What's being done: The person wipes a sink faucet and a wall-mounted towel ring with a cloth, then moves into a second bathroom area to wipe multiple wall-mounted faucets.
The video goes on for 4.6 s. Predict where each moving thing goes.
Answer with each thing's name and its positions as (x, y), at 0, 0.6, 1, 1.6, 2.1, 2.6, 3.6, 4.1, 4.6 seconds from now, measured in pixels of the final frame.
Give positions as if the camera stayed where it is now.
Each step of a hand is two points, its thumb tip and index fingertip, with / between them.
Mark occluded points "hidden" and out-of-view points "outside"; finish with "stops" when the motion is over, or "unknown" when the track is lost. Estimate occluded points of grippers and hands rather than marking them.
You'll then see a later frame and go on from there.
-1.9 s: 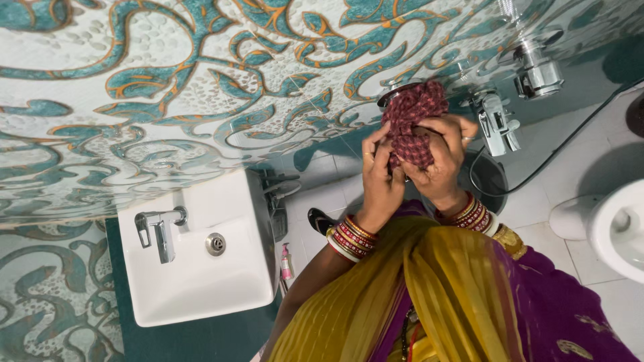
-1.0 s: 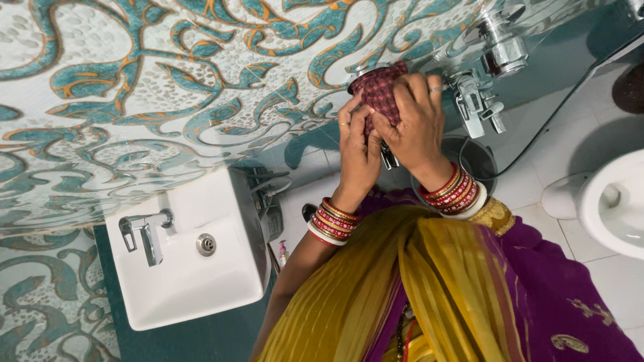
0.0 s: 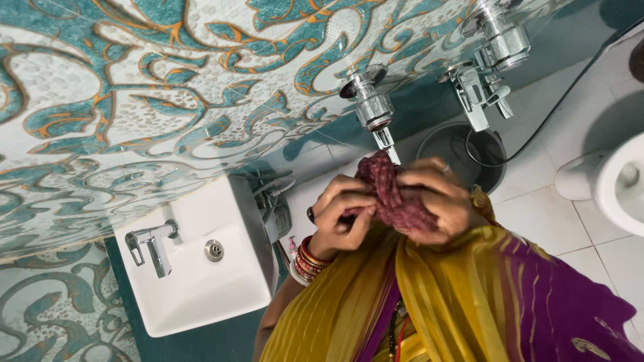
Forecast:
maroon checked cloth: (390, 196) (383, 135) (372, 140) (388, 157) (386, 160) (393, 160) (390, 168) (458, 140) (486, 33)
left hand: (367, 210)/(366, 205) (379, 146)/(367, 123) (367, 126)/(362, 110) (383, 167)/(379, 153) (381, 155)/(376, 153) (379, 141)/(369, 136) (378, 159)/(388, 161) (426, 162)/(432, 154) (472, 93)/(462, 49)
right hand: (403, 224)/(401, 194) (380, 150)/(383, 125) (371, 133)/(376, 130) (394, 171)/(391, 150) (383, 160)/(394, 146) (388, 146)/(388, 133) (391, 167)/(391, 152) (469, 137)/(469, 131) (473, 45)/(520, 5)

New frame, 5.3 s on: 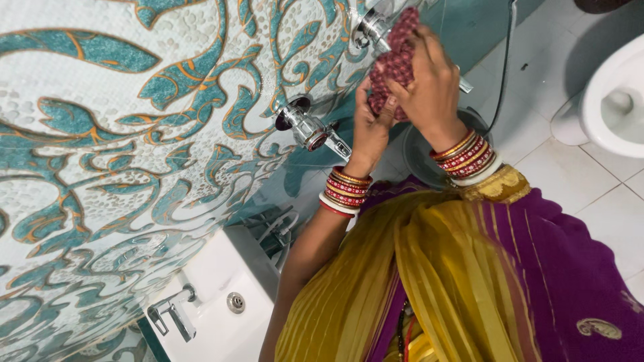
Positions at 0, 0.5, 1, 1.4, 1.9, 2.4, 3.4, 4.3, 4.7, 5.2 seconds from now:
maroon checked cloth: (394, 65) (415, 104) (373, 92) (415, 123) (410, 115) (409, 112) (416, 113) (423, 180) (434, 219) (499, 230)
left hand: (393, 98)/(377, 76) (406, 130)/(399, 111) (379, 117)/(372, 104) (405, 147)/(406, 129) (399, 125)/(393, 107) (399, 126)/(398, 120) (405, 135)/(407, 117) (403, 186)/(406, 176) (416, 223)/(419, 213) (473, 222)/(476, 216)
right hand: (386, 82)/(408, 42) (407, 102)/(432, 72) (384, 85)/(390, 84) (412, 123)/(432, 88) (398, 98)/(413, 95) (398, 100)/(414, 84) (403, 116)/(424, 105) (413, 179)/(411, 168) (425, 227)/(423, 214) (489, 240)/(486, 227)

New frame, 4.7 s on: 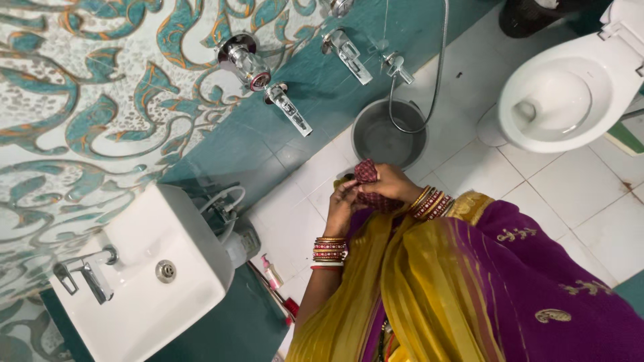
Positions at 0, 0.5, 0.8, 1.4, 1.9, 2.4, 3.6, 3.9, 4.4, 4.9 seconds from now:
maroon checked cloth: (370, 185) (423, 195) (451, 182) (450, 108) (355, 102) (305, 84) (327, 109) (318, 100) (311, 91) (308, 88)
chrome bidet sprayer: hidden hidden outside outside outside (275, 61) (277, 26) outside outside outside
left hand: (355, 189)/(358, 182) (403, 190)/(407, 186) (427, 172)/(431, 170) (396, 132)/(398, 125) (320, 100)/(296, 103) (310, 106)/(304, 100) (284, 84)/(275, 82) (281, 73)/(268, 68) (288, 78)/(268, 67) (286, 79)/(268, 70)
right hand: (361, 190)/(360, 180) (414, 200)/(413, 191) (443, 185)/(441, 173) (448, 102)/(440, 91) (348, 97)/(349, 80) (297, 94)/(309, 78) (318, 108)/(321, 100) (305, 103)/(318, 93) (296, 95)/(313, 81) (295, 92)/(313, 74)

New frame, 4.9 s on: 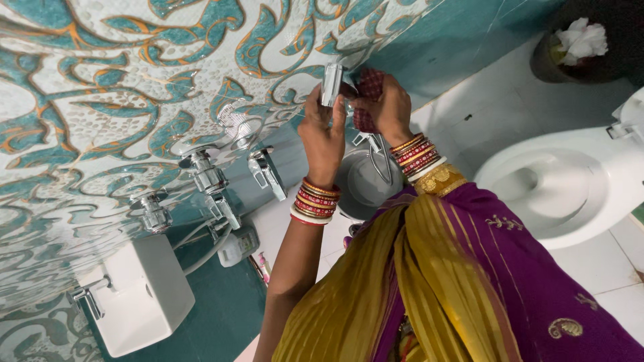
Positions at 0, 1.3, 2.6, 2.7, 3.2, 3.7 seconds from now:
maroon checked cloth: (367, 98) (354, 98) (358, 101) (358, 99) (363, 101) (357, 100)
left hand: (340, 102)/(323, 88) (344, 95)/(328, 86) (323, 118)/(323, 90) (326, 117)/(322, 90) (345, 109)/(325, 88) (343, 102)/(326, 90)
right hand: (351, 103)/(376, 81) (349, 108)/(349, 78) (358, 118)/(356, 90) (359, 119)/(360, 88) (363, 116)/(363, 92) (348, 110)/(355, 81)

